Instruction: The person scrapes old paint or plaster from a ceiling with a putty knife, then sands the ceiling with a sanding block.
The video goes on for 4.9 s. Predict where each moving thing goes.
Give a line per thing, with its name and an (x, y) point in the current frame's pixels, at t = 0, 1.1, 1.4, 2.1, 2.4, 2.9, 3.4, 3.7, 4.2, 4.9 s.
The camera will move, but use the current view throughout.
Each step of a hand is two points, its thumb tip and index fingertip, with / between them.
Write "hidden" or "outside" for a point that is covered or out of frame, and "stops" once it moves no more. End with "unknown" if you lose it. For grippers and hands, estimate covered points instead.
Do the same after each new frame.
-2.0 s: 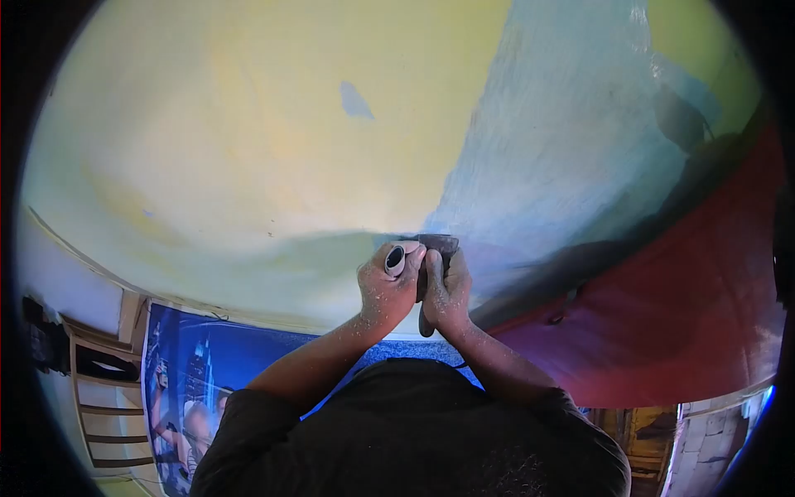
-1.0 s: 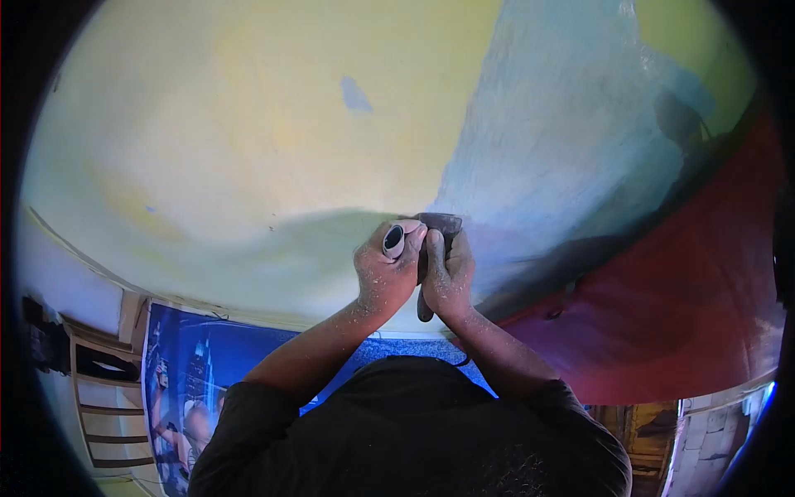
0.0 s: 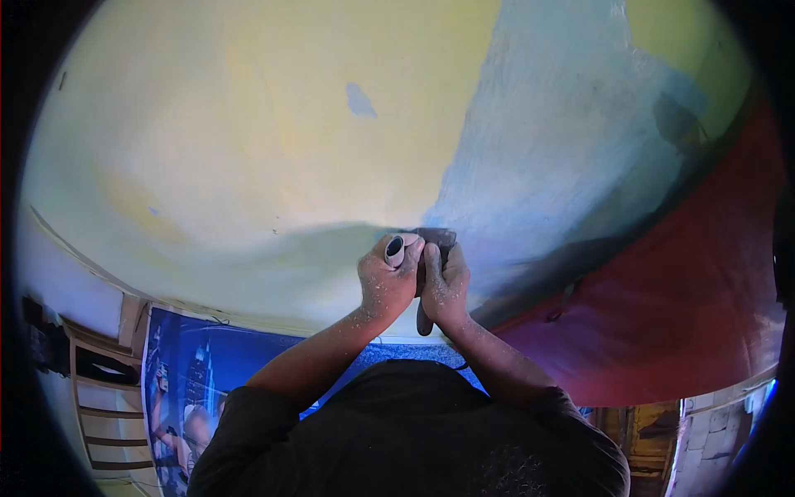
metal putty knife: (434, 250) (437, 244) (438, 245) (439, 246) (434, 277) (441, 271) (458, 254) (459, 249) (464, 245) (457, 248)
rolled piece of sandpaper: (395, 251) (393, 247) (392, 247) (397, 243) (367, 278) (372, 270) (403, 270) (403, 262) (410, 245) (403, 206)
left hand: (417, 244)/(413, 242) (419, 239)/(415, 236) (418, 239)/(415, 238) (420, 236)/(413, 238) (389, 285)/(373, 271) (381, 284)/(370, 259) (416, 282)/(397, 257) (415, 275)/(397, 248) (419, 248)/(399, 242) (417, 213)/(390, 211)
right hand: (433, 242)/(428, 241) (435, 243)/(427, 235) (435, 241)/(427, 236) (436, 240)/(431, 232) (426, 279)/(427, 272) (437, 276)/(432, 273) (455, 256)/(451, 263) (454, 250)/(453, 261) stops

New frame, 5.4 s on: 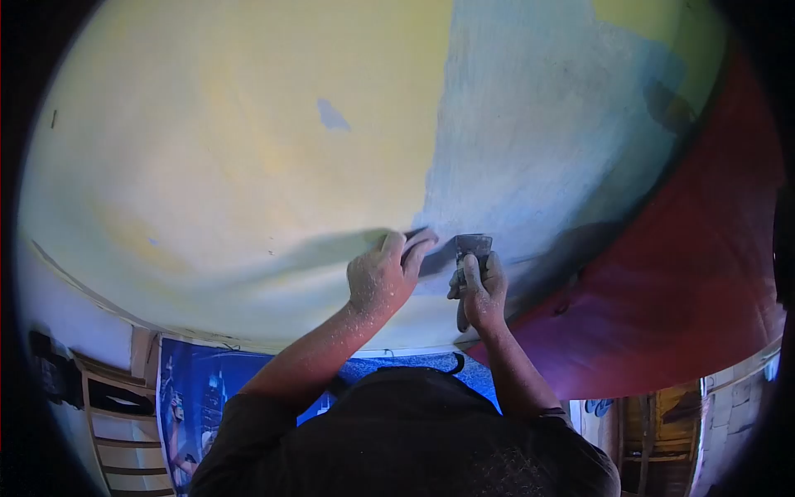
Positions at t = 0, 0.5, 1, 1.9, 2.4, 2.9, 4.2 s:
rolled piece of sandpaper: (417, 242) (451, 179) (414, 226) (428, 203) (436, 215) (415, 251) (436, 261)
left hand: (429, 246)/(403, 254) (457, 198)/(428, 185) (427, 230)/(393, 237) (440, 211)/(417, 218) (445, 224)/(423, 232) (422, 252)/(404, 264) (432, 289)/(462, 247)

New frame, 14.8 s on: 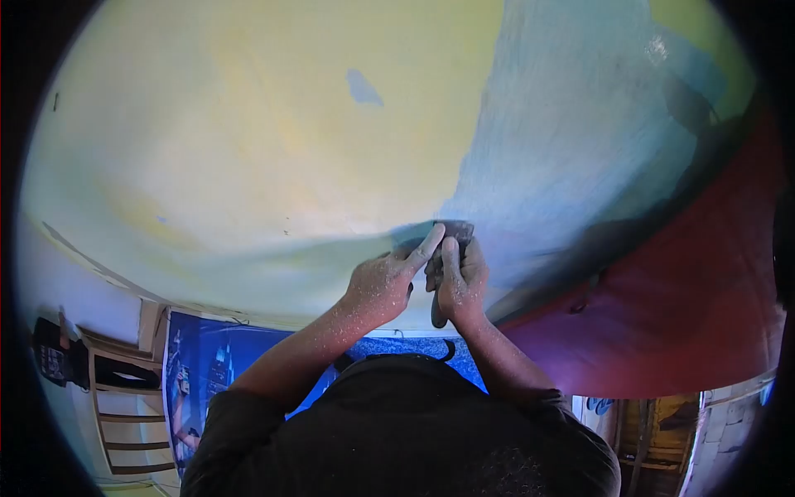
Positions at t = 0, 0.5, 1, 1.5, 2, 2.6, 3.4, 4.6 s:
metal putty knife: (452, 241) (450, 240) (450, 241) (444, 243) (438, 247) stops
rolled piece of sandpaper: (406, 247) (405, 250) (406, 257) (392, 252) (389, 253) (387, 250) (391, 253) (393, 256)
left hand: (403, 282)/(434, 227) (407, 284)/(433, 228) (408, 290)/(432, 234) (391, 287)/(424, 239) (391, 286)/(420, 238) (391, 283)/(420, 229) stops
right hand: (451, 237)/(442, 241) (450, 237)/(440, 244) (449, 237)/(438, 238) (437, 238)/(432, 237) (432, 241)/(427, 241) stops

